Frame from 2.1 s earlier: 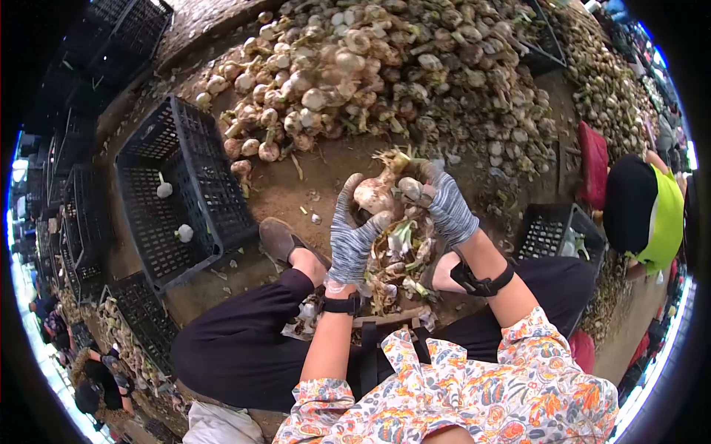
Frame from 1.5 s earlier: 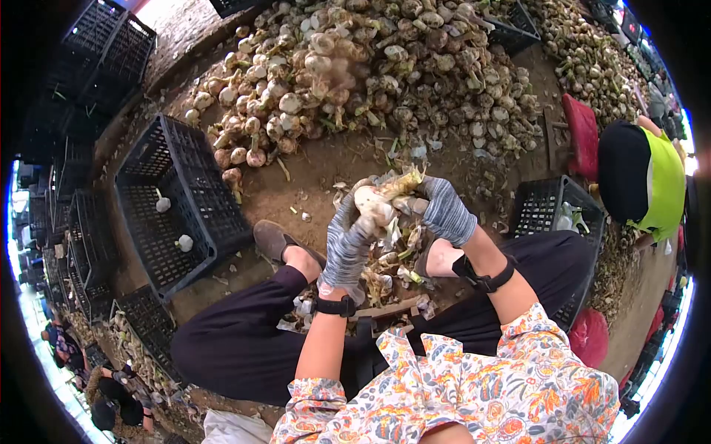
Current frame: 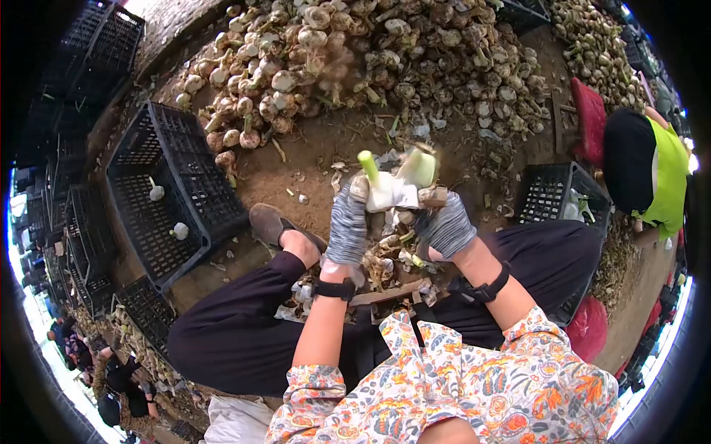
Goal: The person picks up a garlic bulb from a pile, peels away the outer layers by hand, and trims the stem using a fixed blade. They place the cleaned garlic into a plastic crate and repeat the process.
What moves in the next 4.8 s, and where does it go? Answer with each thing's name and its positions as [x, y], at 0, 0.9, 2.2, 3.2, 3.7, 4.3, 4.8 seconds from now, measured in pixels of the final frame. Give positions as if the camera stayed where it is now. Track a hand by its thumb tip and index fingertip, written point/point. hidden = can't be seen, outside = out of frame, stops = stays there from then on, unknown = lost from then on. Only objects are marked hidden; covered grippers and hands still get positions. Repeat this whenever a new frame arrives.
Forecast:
garlic bulb: [382, 191] [393, 213] [229, 198] [168, 201] stops
garlic bulb: hidden hidden hidden [337, 156] [342, 190] [376, 199] [379, 211]
left hand: [363, 178]/[377, 174] [376, 208]/[380, 191] [216, 211]/[226, 196] [351, 177]/[314, 141] [309, 174]/[344, 174] [382, 196]/[373, 183] [360, 208]/[371, 198]
right hand: [420, 194]/[407, 188] [439, 171]/[424, 173] [385, 149]/[384, 141] [351, 140]/[350, 139] [379, 203]/[371, 187] [404, 195]/[393, 182] [405, 175]/[393, 182]

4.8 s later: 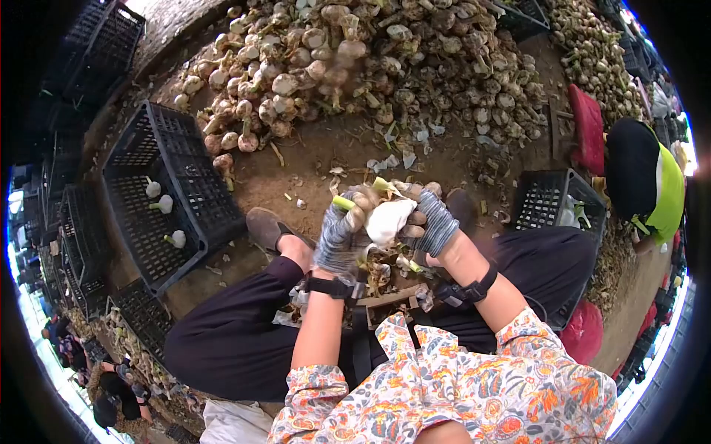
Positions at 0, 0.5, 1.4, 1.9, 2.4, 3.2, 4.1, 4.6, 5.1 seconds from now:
garlic bulb: [380, 218] [368, 194] [335, 195] [349, 199] [177, 190] hidden hidden hidden hidden
garlic bulb: hidden hidden [432, 188] [432, 188] [433, 192] [395, 197] [396, 199] [389, 204] [397, 217]
left hand: [362, 215]/[373, 205] [346, 192]/[362, 186] [314, 189]/[320, 191] [325, 188]/[328, 187] [176, 220]/[185, 201] [412, 217]/[387, 179] [400, 206]/[391, 181] [365, 185]/[398, 193] [378, 188]/[405, 210]
right hand: [407, 182]/[395, 189] [431, 206]/[424, 182] [383, 202]/[385, 198] [366, 194]/[366, 184] [434, 204]/[438, 203] [411, 191]/[412, 180] [418, 197]/[413, 184] [413, 215]/[410, 196] [417, 213]/[411, 195]

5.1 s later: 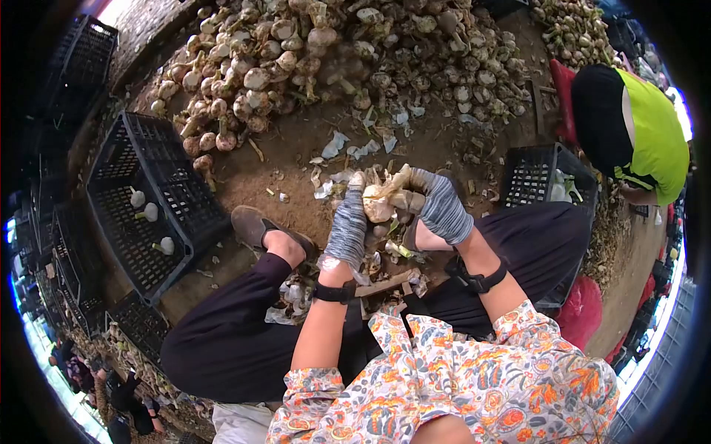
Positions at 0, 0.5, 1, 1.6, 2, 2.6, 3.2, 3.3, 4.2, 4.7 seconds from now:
garlic bulb: [379, 203] [381, 204] [387, 191] [391, 213] [398, 207] [379, 199] [393, 204] [386, 203] stops
left hand: [355, 175]/[385, 195] [358, 174]/[386, 197] [367, 172]/[394, 175] [400, 189]/[428, 194] [395, 202]/[392, 183] [359, 187]/[376, 181] [390, 221]/[385, 182] [380, 215]/[384, 182] [379, 209]/[376, 181] [384, 204]/[375, 182]
right hand: [397, 197]/[390, 179] [399, 199]/[395, 184] [399, 197]/[393, 183] [397, 213]/[397, 203] [413, 198]/[406, 186] [417, 201]/[412, 169] [434, 177]/[428, 162] [439, 176]/[434, 159] [407, 187]/[402, 169] [405, 201]/[403, 192]

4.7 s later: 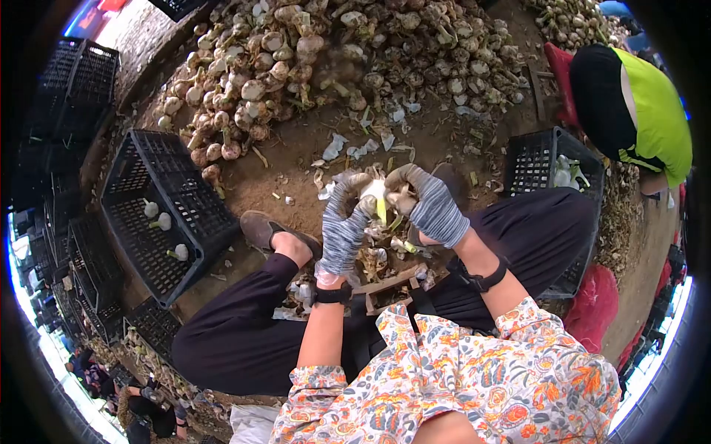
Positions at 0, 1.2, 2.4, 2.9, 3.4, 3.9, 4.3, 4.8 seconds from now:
left hand: [371, 199]/[363, 179] [380, 209]/[362, 177] [385, 209]/[370, 178] [391, 211]/[375, 177] [393, 210]/[369, 174] [375, 200]/[369, 173] [386, 205]/[366, 172] [379, 199]/[369, 174]
right hand: [392, 195]/[391, 186] [404, 187]/[402, 174] [389, 194]/[390, 181] [404, 185]/[395, 179] [396, 187]/[397, 180] [398, 192]/[397, 182] [393, 181]/[393, 172] [399, 185]/[394, 176]

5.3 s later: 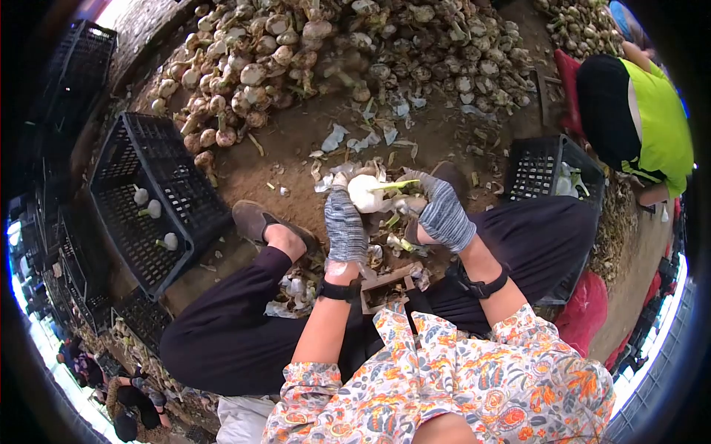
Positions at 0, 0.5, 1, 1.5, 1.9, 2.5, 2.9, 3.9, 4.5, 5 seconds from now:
garlic bulb: [366, 193] [359, 194] [381, 199] [389, 193] [377, 186] [381, 189] [393, 195] [390, 185] [394, 196] [390, 189]
left hand: [338, 175]/[369, 174] [333, 176]/[373, 177] [355, 183]/[369, 176] [387, 203]/[385, 171] [369, 193]/[373, 172] [372, 192]/[376, 166] [395, 204]/[384, 175] [396, 201]/[375, 169] [385, 200]/[384, 175] [389, 200]/[373, 171]
right hand: [401, 202]/[400, 183] [441, 169]/[439, 158] [396, 196]/[395, 179] [422, 175]/[416, 168] [449, 156]/[445, 147] [432, 165]/[426, 151] [407, 180]/[403, 175] [415, 184]/[410, 173] [416, 180]/[408, 172] [414, 189]/[413, 171]

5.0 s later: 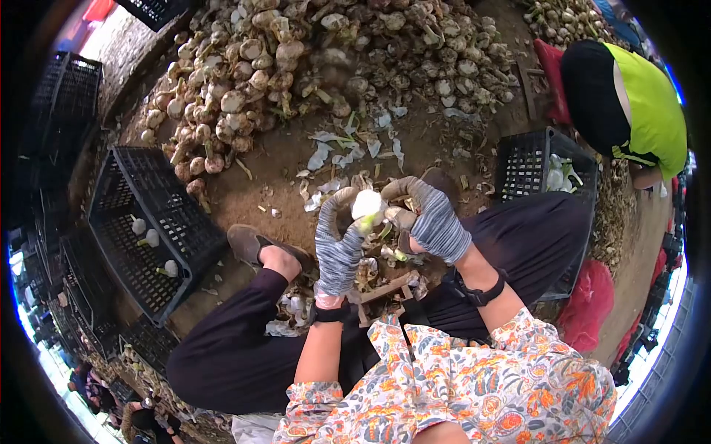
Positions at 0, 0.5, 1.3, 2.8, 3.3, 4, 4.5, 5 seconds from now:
garlic bulb: [369, 208] [367, 204] [456, 157] hidden hidden hidden hidden hidden
garlic bulb: hidden hidden hidden [332, 185] [354, 206] [353, 206] [350, 220] [347, 205]
left hand: [367, 219]/[350, 192] [354, 212]/[356, 190] [359, 193]/[364, 181] [349, 198]/[314, 165] [380, 228]/[338, 189] [351, 214]/[346, 185] [320, 195]/[356, 203] [347, 200]/[339, 192]
right hand: [393, 205]/[390, 187] [383, 202]/[380, 194] [469, 156]/[453, 154] [352, 177]/[349, 170] [368, 192]/[364, 181] [369, 194]/[361, 184] [375, 216]/[367, 202] [375, 209]/[375, 196]

